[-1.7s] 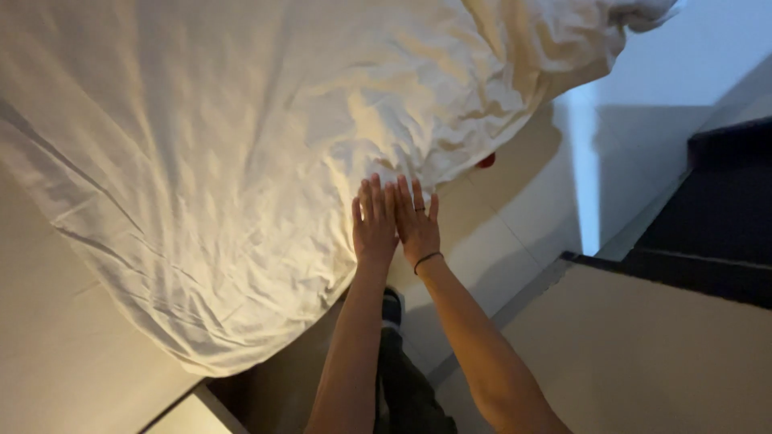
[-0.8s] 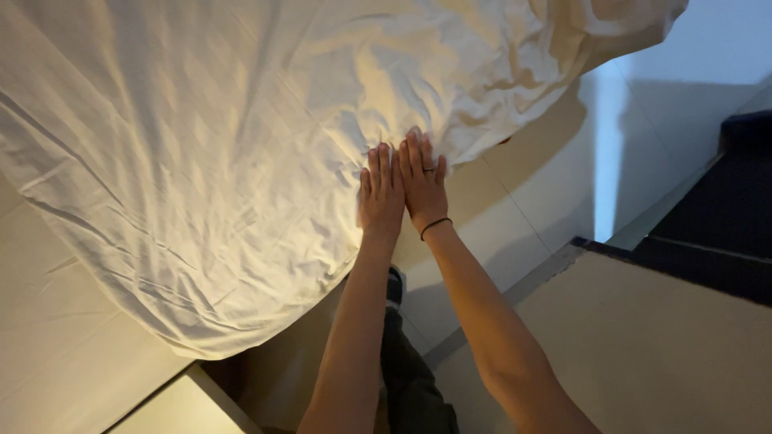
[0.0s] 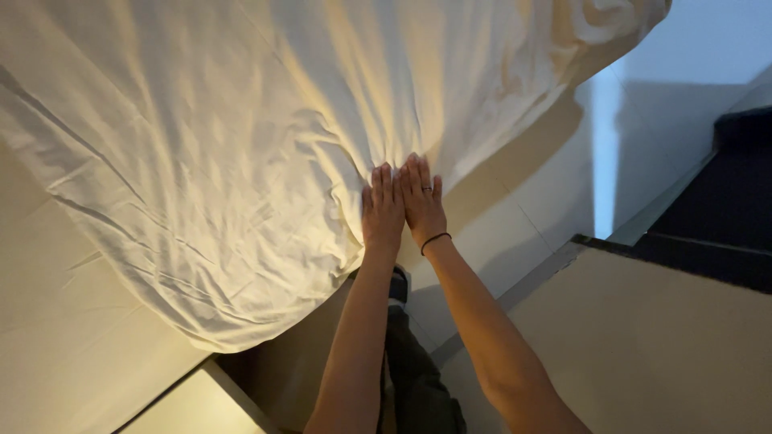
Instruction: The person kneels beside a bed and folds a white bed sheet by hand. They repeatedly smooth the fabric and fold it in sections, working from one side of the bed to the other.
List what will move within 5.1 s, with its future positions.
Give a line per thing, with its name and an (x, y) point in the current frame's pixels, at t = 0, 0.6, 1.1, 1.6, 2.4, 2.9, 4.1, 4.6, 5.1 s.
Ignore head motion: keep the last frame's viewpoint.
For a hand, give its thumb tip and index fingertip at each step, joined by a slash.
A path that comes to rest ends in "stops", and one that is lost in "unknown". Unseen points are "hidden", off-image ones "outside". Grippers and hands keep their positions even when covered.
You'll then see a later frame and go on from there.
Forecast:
white bed sheet: (338, 94) (346, 82) (349, 81) (354, 71) (341, 59) (292, 13) (281, 18) (287, 21) (261, 38)
left hand: (395, 205)/(396, 169) (395, 206)/(397, 172) (397, 203)/(395, 171) (396, 203)/(393, 172) (388, 225)/(381, 177) (295, 101)/(252, 49) (251, 78)/(219, 39) (234, 103)/(189, 65) (156, 135)/(103, 108)
right hand: (407, 196)/(404, 164) (406, 200)/(403, 168) (407, 201)/(405, 167) (406, 199)/(405, 166) (390, 222)/(391, 180) (298, 106)/(303, 57) (249, 80)/(256, 46) (232, 104)/(244, 57) (172, 169)/(177, 106)

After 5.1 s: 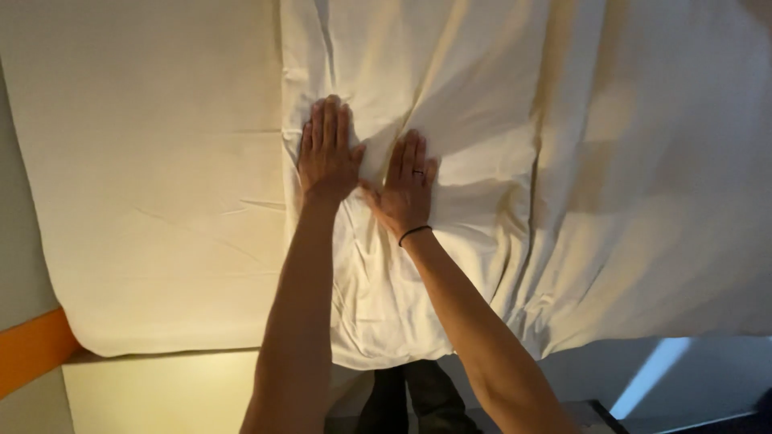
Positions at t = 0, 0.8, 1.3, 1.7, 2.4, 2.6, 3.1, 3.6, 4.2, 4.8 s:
white bed sheet: (525, 151) (500, 165) (497, 161) (497, 162) (516, 143) (522, 138) (520, 136) (524, 137) (519, 112) (510, 115)
left hand: (364, 146)/(342, 104) (296, 143)/(314, 110) (290, 141)/(302, 119) (287, 147)/(297, 126) (278, 157)/(294, 128) (281, 148)/(296, 122) (273, 152)/(285, 125) (281, 155)/(295, 126) (284, 152)/(311, 116) (326, 140)/(346, 119)
right hand: (361, 183)/(402, 139) (301, 206)/(353, 152) (289, 213)/(336, 159) (286, 220)/(332, 165) (285, 224)/(331, 162) (285, 218)/(330, 153) (275, 204)/(325, 147) (275, 196)/(327, 142) (257, 184)/(315, 128) (307, 172)/(346, 128)

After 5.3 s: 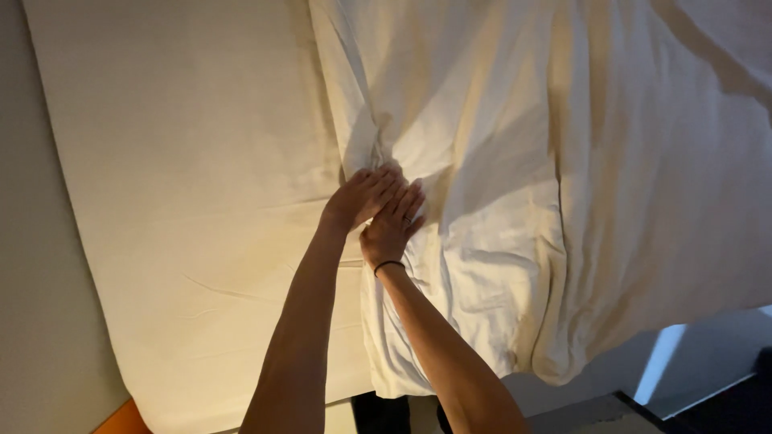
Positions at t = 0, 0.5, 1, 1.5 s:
white bed sheet: (543, 169) (540, 163) (537, 162) (533, 157)
left hand: (383, 198)/(398, 181) (375, 195)/(386, 179) (368, 202)/(379, 185) (361, 204)/(373, 185)
right hand: (371, 225)/(406, 185) (364, 230)/(392, 186) (358, 233)/(387, 191) (351, 236)/(380, 193)

